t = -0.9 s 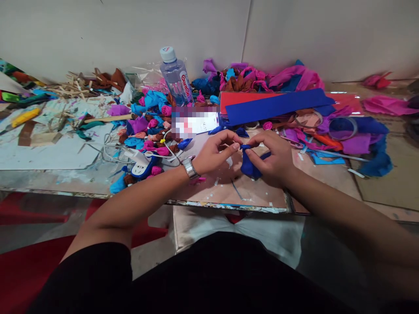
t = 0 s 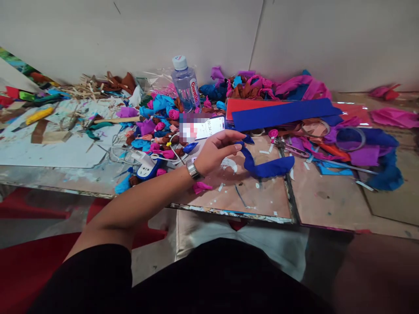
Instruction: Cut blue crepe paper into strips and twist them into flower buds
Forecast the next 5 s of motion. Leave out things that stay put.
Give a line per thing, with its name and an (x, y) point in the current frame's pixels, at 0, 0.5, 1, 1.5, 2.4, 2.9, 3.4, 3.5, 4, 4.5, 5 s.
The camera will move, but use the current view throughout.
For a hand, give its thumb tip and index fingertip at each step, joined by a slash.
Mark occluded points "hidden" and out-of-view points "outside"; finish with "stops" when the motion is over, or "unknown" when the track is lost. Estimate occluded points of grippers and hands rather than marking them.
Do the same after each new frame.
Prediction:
blue crepe paper strip: (253, 164) (251, 161) (252, 160) (254, 161) (256, 166) (256, 165) (255, 163) (255, 163) (254, 164) (250, 155) (251, 157)
left hand: (244, 147)/(241, 139) (244, 147)/(240, 140) (247, 153)/(245, 145) (251, 157)/(251, 151) (250, 158)/(250, 150) (249, 154)/(249, 149) (251, 159)/(253, 150) (251, 157)/(253, 151) (253, 159)/(253, 153) (249, 152)/(251, 150) (249, 152)/(253, 150)

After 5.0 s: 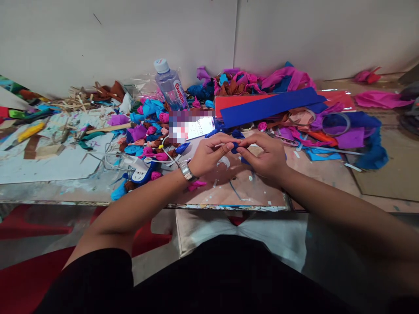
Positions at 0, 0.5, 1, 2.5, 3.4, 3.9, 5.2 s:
left hand: (236, 146)/(240, 144) (237, 148)/(237, 148) (237, 144)/(230, 150) (235, 148)/(237, 147) (234, 145)/(234, 144) (235, 148)/(238, 149) (236, 148)/(234, 154)
right hand: (237, 149)/(239, 150) (236, 153)/(230, 146) (239, 148)/(233, 142) (237, 152)/(231, 144) (237, 151)/(236, 143) (236, 150)/(232, 143) (238, 151)/(240, 144)

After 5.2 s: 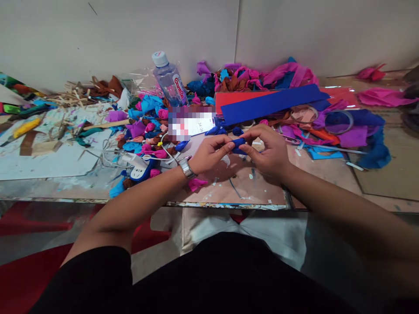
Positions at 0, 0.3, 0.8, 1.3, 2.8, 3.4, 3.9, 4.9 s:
left hand: (237, 145)/(235, 152) (235, 144)/(235, 144) (240, 150)/(238, 150) (235, 142)/(236, 144) (236, 141)/(228, 141) (240, 149)/(239, 141) (235, 142)/(237, 135) (235, 144)/(231, 137)
right hand: (239, 148)/(241, 141) (238, 148)/(240, 144) (233, 158)/(243, 150) (235, 154)/(237, 145) (241, 145)/(240, 137) (234, 155)/(237, 146) (234, 152)/(236, 142) (238, 149)/(230, 139)

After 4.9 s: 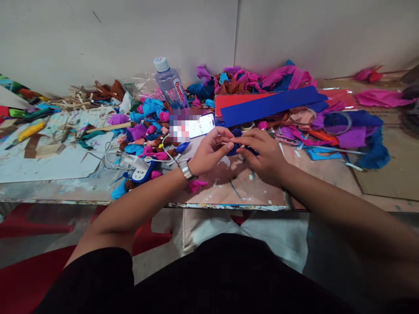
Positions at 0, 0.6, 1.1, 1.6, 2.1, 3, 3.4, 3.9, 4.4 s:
left hand: (235, 145)/(231, 138) (237, 147)/(232, 138) (234, 144)/(232, 137) (237, 146)/(231, 147) (235, 148)/(233, 139) (237, 152)/(241, 145) (237, 150)/(236, 142) (234, 149)/(233, 139) (232, 147)/(233, 139)
right hand: (237, 151)/(230, 141) (235, 155)/(233, 141) (236, 152)/(234, 142) (241, 148)/(245, 141) (234, 153)/(240, 146) (235, 156)/(242, 150) (236, 150)/(240, 149) (237, 149)/(241, 150) (236, 152)/(237, 150)

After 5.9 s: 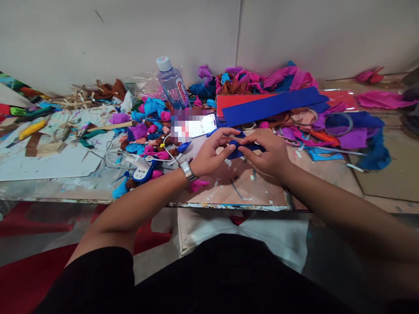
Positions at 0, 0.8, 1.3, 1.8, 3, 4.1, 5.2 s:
right hand: (238, 149)/(241, 147) (239, 149)/(241, 148) (238, 150)/(233, 143) (241, 148)/(238, 143) (239, 151)/(230, 141) (242, 146)/(241, 138) (235, 158)/(235, 143)

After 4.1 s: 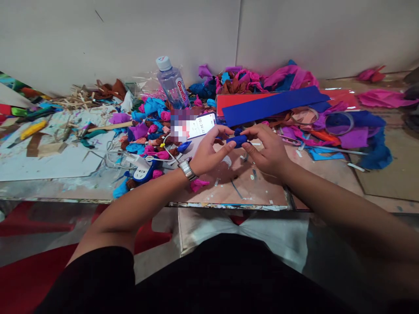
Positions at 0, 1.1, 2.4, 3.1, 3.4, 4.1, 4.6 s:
left hand: (237, 144)/(232, 135) (238, 146)/(235, 139) (241, 152)/(239, 139) (239, 150)/(241, 139) (238, 148)/(239, 139) (242, 155)/(236, 138) (242, 155)/(235, 137)
right hand: (242, 146)/(241, 138) (235, 158)/(235, 143) (240, 148)/(244, 149) (240, 148)/(245, 149) (240, 148)/(246, 148) (243, 146)/(241, 138) (244, 143)/(244, 138)

